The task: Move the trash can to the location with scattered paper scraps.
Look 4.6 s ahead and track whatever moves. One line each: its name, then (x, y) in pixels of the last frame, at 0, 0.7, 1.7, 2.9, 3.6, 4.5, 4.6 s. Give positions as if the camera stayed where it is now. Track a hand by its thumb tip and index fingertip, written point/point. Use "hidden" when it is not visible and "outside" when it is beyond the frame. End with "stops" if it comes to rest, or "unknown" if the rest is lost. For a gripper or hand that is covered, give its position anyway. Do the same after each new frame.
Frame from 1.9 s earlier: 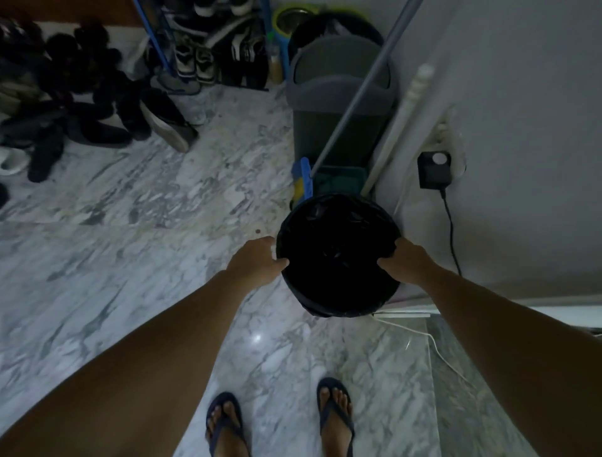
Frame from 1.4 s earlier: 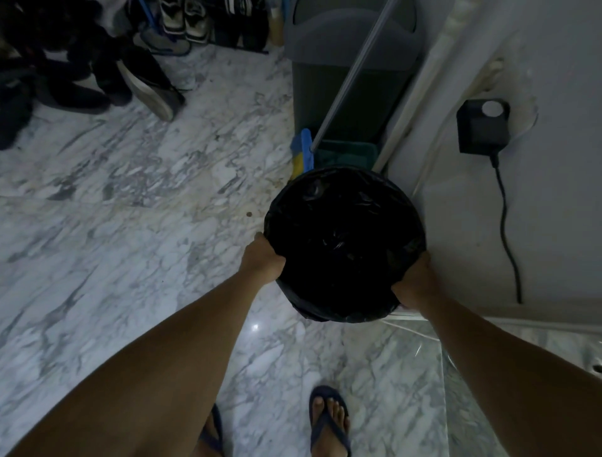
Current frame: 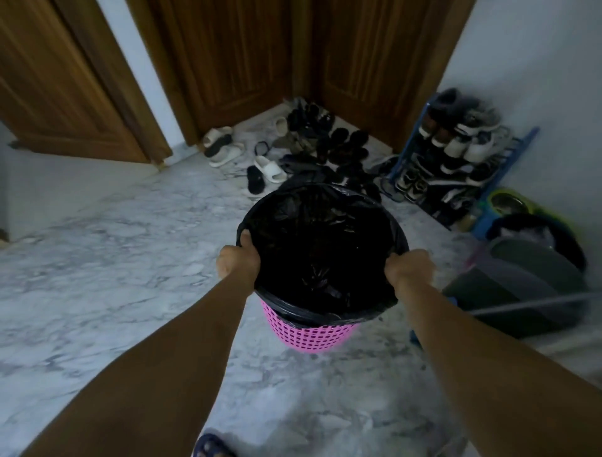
pink trash can with black liner: (320, 266) (62, 228) outside outside outside outside outside
left hand: (243, 227)/(237, 254) outside outside unknown
right hand: (391, 254)/(402, 262) (108, 185)/(130, 183) outside unknown

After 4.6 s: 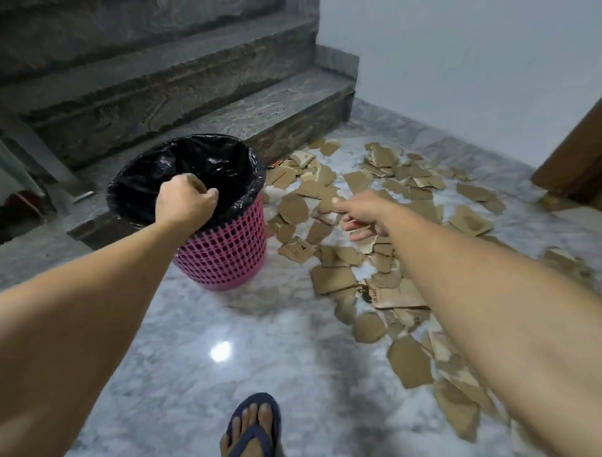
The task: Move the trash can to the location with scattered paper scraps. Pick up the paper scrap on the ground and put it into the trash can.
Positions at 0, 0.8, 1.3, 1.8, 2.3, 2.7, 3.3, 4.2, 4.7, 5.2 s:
handful of brown cardboard scraps: hidden hidden hidden hidden hidden hidden hidden (350, 278) (387, 281) (401, 291)
handful of brown cardboard scraps: hidden (553, 417) (550, 411) (544, 402) (516, 388) (511, 385) (551, 347) (484, 329) (463, 320) (452, 325)
left hand: (215, 188)/(205, 193) (395, 308)/(379, 302) (399, 343)/(380, 297) (393, 307)/(357, 285) (399, 313)/(367, 304) (414, 326)/(401, 324) (405, 304)/(400, 310) (373, 269)/(328, 270) (412, 283)/(375, 274) (416, 308)/(394, 289)
right hand: (331, 201)/(339, 212) (503, 354)/(518, 347) (503, 403)/(567, 401) (512, 388)/(567, 406) (499, 361)/(538, 397) (495, 375)/(502, 379) (541, 343)/(548, 345) (478, 325)/(517, 326) (454, 319)/(484, 305) (447, 323)/(460, 315)

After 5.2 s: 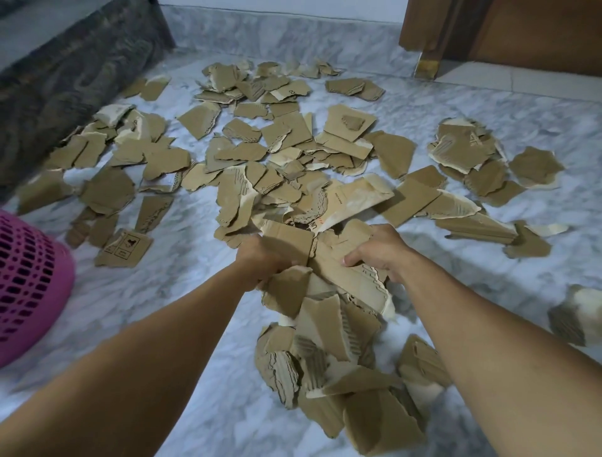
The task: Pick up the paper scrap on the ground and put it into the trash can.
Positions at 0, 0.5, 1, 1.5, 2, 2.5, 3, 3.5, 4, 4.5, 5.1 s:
handful of brown cardboard scraps: (277, 247) (242, 234) outside hidden outside outside hidden hidden hidden hidden hidden
handful of brown cardboard scraps: (350, 264) (363, 246) (285, 189) hidden outside outside hidden hidden hidden hidden hidden
handful of brown cardboard scraps: hidden hidden hidden hidden hidden hidden (174, 318) (243, 314) (228, 306) (236, 287) (244, 265)
handful of brown cardboard scraps: hidden hidden hidden hidden hidden hidden (269, 368) (320, 350) (312, 307) (322, 245) (319, 200)
left hand: (298, 263)/(268, 247) (256, 253)/(229, 238) (30, 211)/outside outside outside outside (69, 155)/(61, 155) (292, 386)/(269, 289) (260, 320)/(221, 282) (259, 306)/(191, 306) (212, 292)/(210, 287)
right hand: (340, 267)/(357, 246) (358, 245)/(374, 223) (247, 166)/(316, 122) unknown

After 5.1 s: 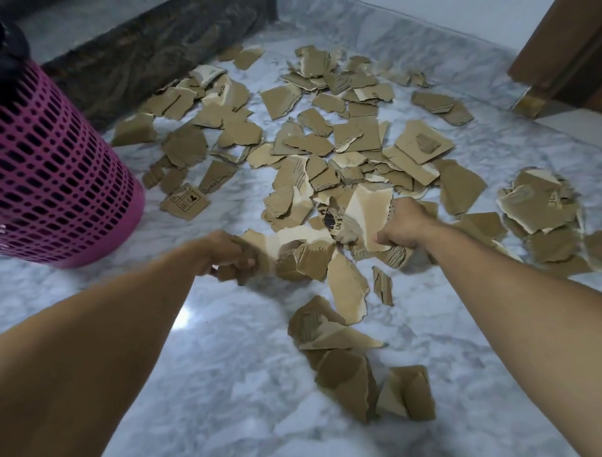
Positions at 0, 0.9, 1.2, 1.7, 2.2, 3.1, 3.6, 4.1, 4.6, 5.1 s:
handful of brown cardboard scraps: (282, 254) (326, 261) (303, 244) outside outside hidden hidden hidden hidden hidden
handful of brown cardboard scraps: (369, 221) (360, 218) (361, 198) outside outside hidden hidden hidden hidden hidden
handful of brown cardboard scraps: hidden hidden hidden hidden hidden (325, 327) (325, 327) (342, 341) (330, 334) (301, 260)
handful of brown cardboard scraps: hidden hidden hidden hidden hidden (406, 384) (406, 384) (407, 396) (407, 370) (376, 344)
left hand: (248, 267)/(247, 261) (319, 268)/(295, 252) (291, 252)/(285, 223) (12, 69)/(1, 15) outside outside (324, 353)/(317, 287) (348, 394)/(333, 329) (322, 353)/(321, 330) (274, 266)/(287, 245)
right hand: (374, 241)/(384, 220) (360, 236)/(374, 206) (366, 220)/(382, 198) (166, 60)/(206, 15) outside (88, 92)/(118, 96) (413, 358)/(434, 355) (396, 428)/(418, 381) (406, 390)/(421, 367) (374, 357)/(379, 327)

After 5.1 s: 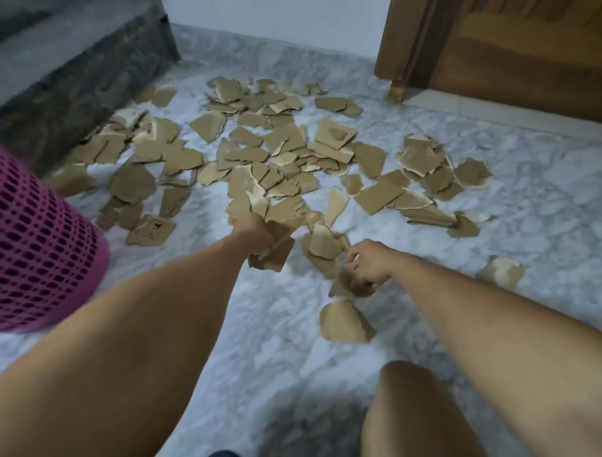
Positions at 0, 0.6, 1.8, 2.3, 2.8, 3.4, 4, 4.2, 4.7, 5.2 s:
handful of brown cardboard scraps: (275, 243) (306, 242) (342, 228) (374, 202) (376, 202) (336, 202) (181, 141) (38, 107) outside outside
handful of brown cardboard scraps: (350, 280) (353, 303) (419, 218) (419, 214) (412, 204) (392, 210) (270, 144) (164, 122) outside outside
left hand: (258, 248)/(261, 232) (295, 235)/(292, 229) (341, 245)/(331, 215) (374, 218)/(372, 191) (380, 219)/(374, 184) (343, 212)/(333, 184) (195, 153)/(170, 110) (69, 127)/(23, 68) outside outside
right hand: (352, 284)/(348, 266) (350, 297)/(348, 273) (419, 229)/(429, 204) (427, 229)/(418, 179) (417, 212)/(414, 185) (405, 203)/(390, 189) (287, 127)/(256, 109) (184, 100)/(142, 77) outside outside

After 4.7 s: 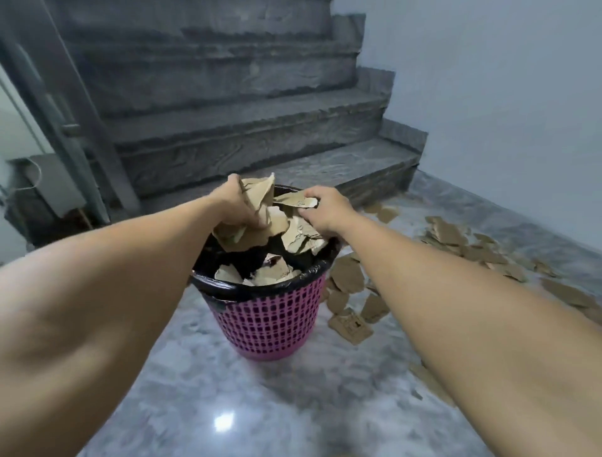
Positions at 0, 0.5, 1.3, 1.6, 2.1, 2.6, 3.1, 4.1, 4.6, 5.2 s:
handful of brown cardboard scraps: (252, 215) (252, 266) hidden hidden hidden hidden hidden hidden hidden hidden
handful of brown cardboard scraps: (301, 224) (282, 268) hidden hidden hidden hidden hidden hidden hidden hidden
handful of brown cardboard scraps: hidden hidden (356, 321) (356, 321) (378, 311) (406, 325) (435, 353) (429, 348) (429, 350) (421, 295)
handful of brown cardboard scraps: hidden hidden (470, 329) (470, 329) (463, 323) (466, 324) (511, 338) (502, 380) (504, 384) (492, 307)
left hand: (270, 223)/(243, 188) (307, 210)/(293, 203) (399, 291)/(385, 278) (374, 307)/(351, 297) (393, 314)/(382, 302) (444, 357)/(409, 307) (450, 375)/(432, 330) (425, 368)/(425, 322) (425, 364)/(418, 332) (419, 307)/(408, 283)
right hand: (297, 211)/(301, 192) (369, 201)/(359, 196) (511, 318)/(516, 317) (481, 330)/(513, 340) (456, 337)/(477, 323) (457, 332)/(476, 317) (504, 351)/(504, 348) (495, 392)/(493, 367) (497, 396)/(497, 383) (488, 320)/(488, 305)

